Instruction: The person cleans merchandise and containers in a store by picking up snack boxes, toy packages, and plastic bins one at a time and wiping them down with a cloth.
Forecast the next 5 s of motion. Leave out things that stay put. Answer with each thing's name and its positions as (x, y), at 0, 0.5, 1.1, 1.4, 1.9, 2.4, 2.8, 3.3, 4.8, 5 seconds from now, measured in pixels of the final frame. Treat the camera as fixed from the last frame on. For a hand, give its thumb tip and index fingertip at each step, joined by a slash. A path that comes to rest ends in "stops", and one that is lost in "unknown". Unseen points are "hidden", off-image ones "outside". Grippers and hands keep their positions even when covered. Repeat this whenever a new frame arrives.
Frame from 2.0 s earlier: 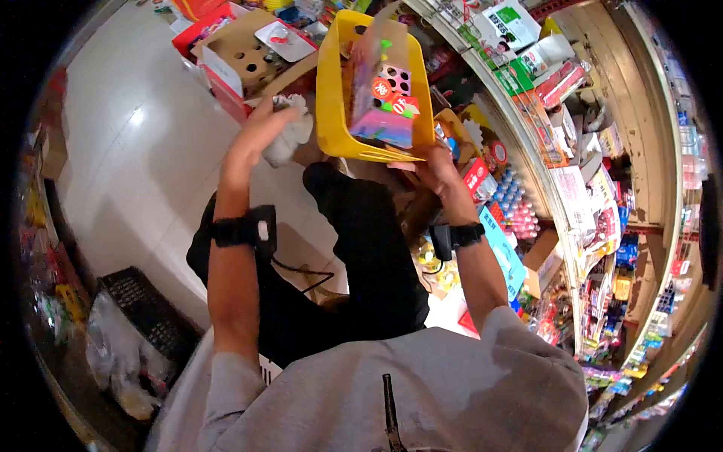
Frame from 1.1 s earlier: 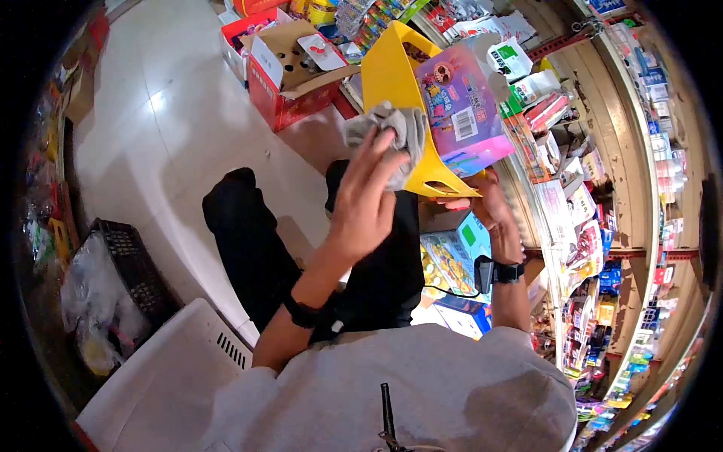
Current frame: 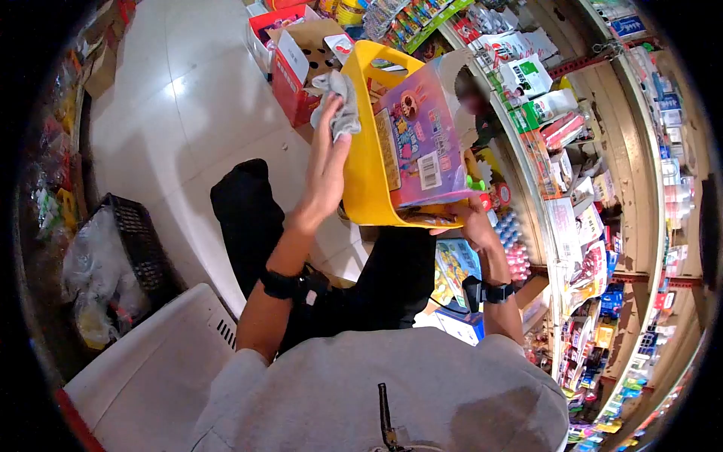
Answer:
yellow plastic bin with toys and snacks: (407, 138) (376, 165) (355, 159) (364, 168) (371, 152) (385, 151) (406, 144) (403, 141) (358, 243) (360, 249)
grey cleaning cloth: (337, 104) (293, 106) (285, 130) (281, 141) (276, 159) (283, 168) (333, 191) (320, 129) (355, 138) (340, 158)
left hand: (351, 134)/(341, 98) (314, 105)/(313, 90) (288, 106)/(294, 100) (299, 107)/(302, 103) (290, 129)/(292, 132) (296, 150)/(303, 148) (325, 152)/(326, 144) (320, 160)/(315, 121) (374, 153)/(382, 139) (369, 134)/(384, 140)
right hand: (454, 206)/(443, 194) (445, 206)/(438, 201) (425, 200)/(418, 190) (438, 202)/(426, 198) (444, 199)/(442, 183) (431, 223)/(448, 190) (457, 208)/(462, 181) (504, 187)/(472, 175) (514, 188)/(487, 176) (513, 194)/(487, 181)

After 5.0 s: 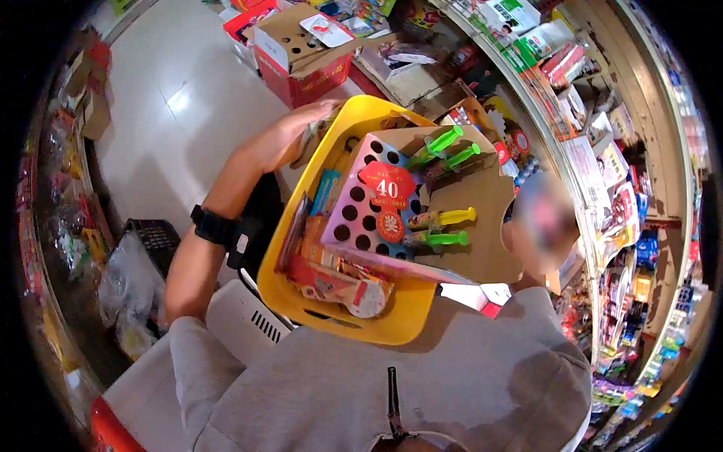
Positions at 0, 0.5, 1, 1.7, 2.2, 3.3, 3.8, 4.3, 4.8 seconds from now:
yellow plastic bin with toys and snacks: (361, 220) (383, 235) (396, 88) (422, 88) (452, 112) (529, 329) (461, 308) (459, 294) (458, 290)
grey cleaning cloth: (313, 136) (317, 143) (326, 165) (376, 156) (315, 159) (357, 154) (370, 156) (370, 168) (380, 172)
left hand: (333, 106)/(356, 107) (337, 113)/(356, 112) (299, 134)/(319, 118) (360, 152)/(360, 133) (299, 149)/(305, 131) (351, 139)/(352, 138) (352, 165)/(358, 145) (354, 183)/(359, 159) (357, 189)/(371, 164)
right hand: (514, 137)/(485, 128) (516, 137)/(486, 129) (506, 93)/(472, 91) (516, 111)/(482, 98) (548, 139)/(520, 122) (519, 385)/(517, 371) (458, 342)/(462, 341) (459, 326)/(460, 325) (427, 323)/(422, 329)

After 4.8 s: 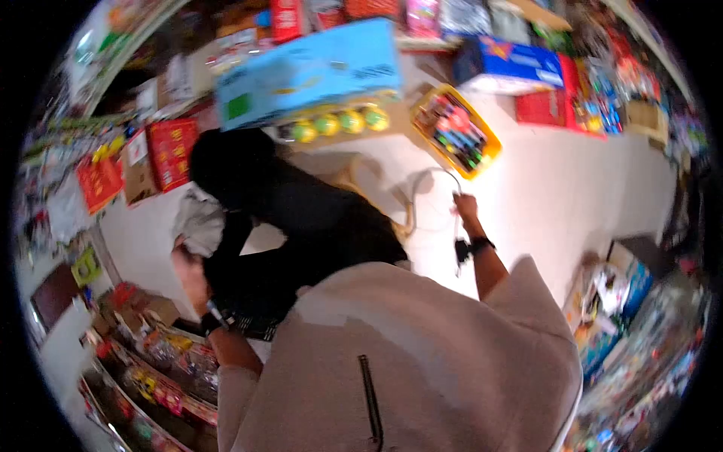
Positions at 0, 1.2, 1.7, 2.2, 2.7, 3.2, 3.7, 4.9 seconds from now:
grey cleaning cloth: (200, 221) (159, 204) (148, 193) (156, 200) (157, 204) (153, 224) (157, 240) (156, 227)
small brown cardboard snack box: hidden (166, 98) (181, 79) (187, 97) (189, 104) (206, 157) (233, 201) (229, 213)
purple and white anime-print package: hidden (170, 77) (170, 77) (174, 92) (172, 105) (177, 162) (203, 213) (161, 193)
left hand: (200, 254)/(187, 235) (154, 209)/(153, 201) (148, 200)/(146, 191) (150, 201)/(150, 194) (151, 209)/(150, 201) (147, 231)/(145, 223) (152, 247)/(151, 241) (146, 235)/(152, 235)
right hand: (455, 194)/(457, 203) (178, 108)/(185, 104) (188, 89)/(195, 86) (202, 97)/(211, 97) (212, 106)/(215, 104) (229, 137)/(229, 129) (241, 175)/(237, 173) (176, 77)/(178, 72)

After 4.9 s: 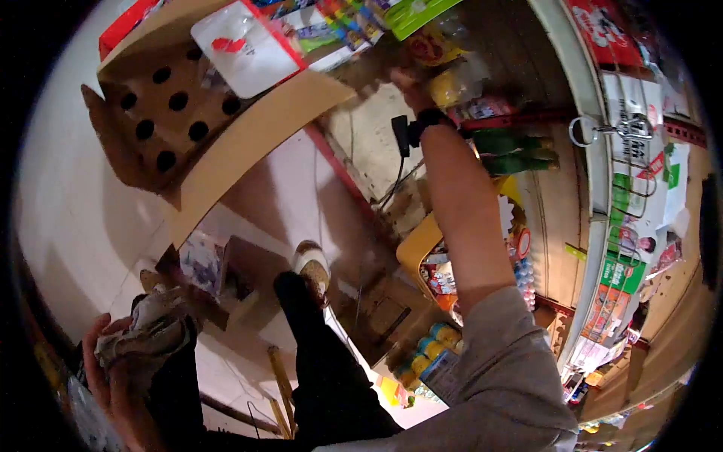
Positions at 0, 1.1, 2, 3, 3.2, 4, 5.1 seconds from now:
grey cleaning cloth: (145, 337) (93, 356) hidden outside outside outside outside
purple and white anime-print package: (201, 260) (171, 342) hidden hidden hidden outside outside
left hand: (116, 352)/(106, 313) (84, 366)/(74, 344) unknown
right hand: (386, 80)/(389, 78) (215, 273)/(222, 259) outside outside outside outside outside

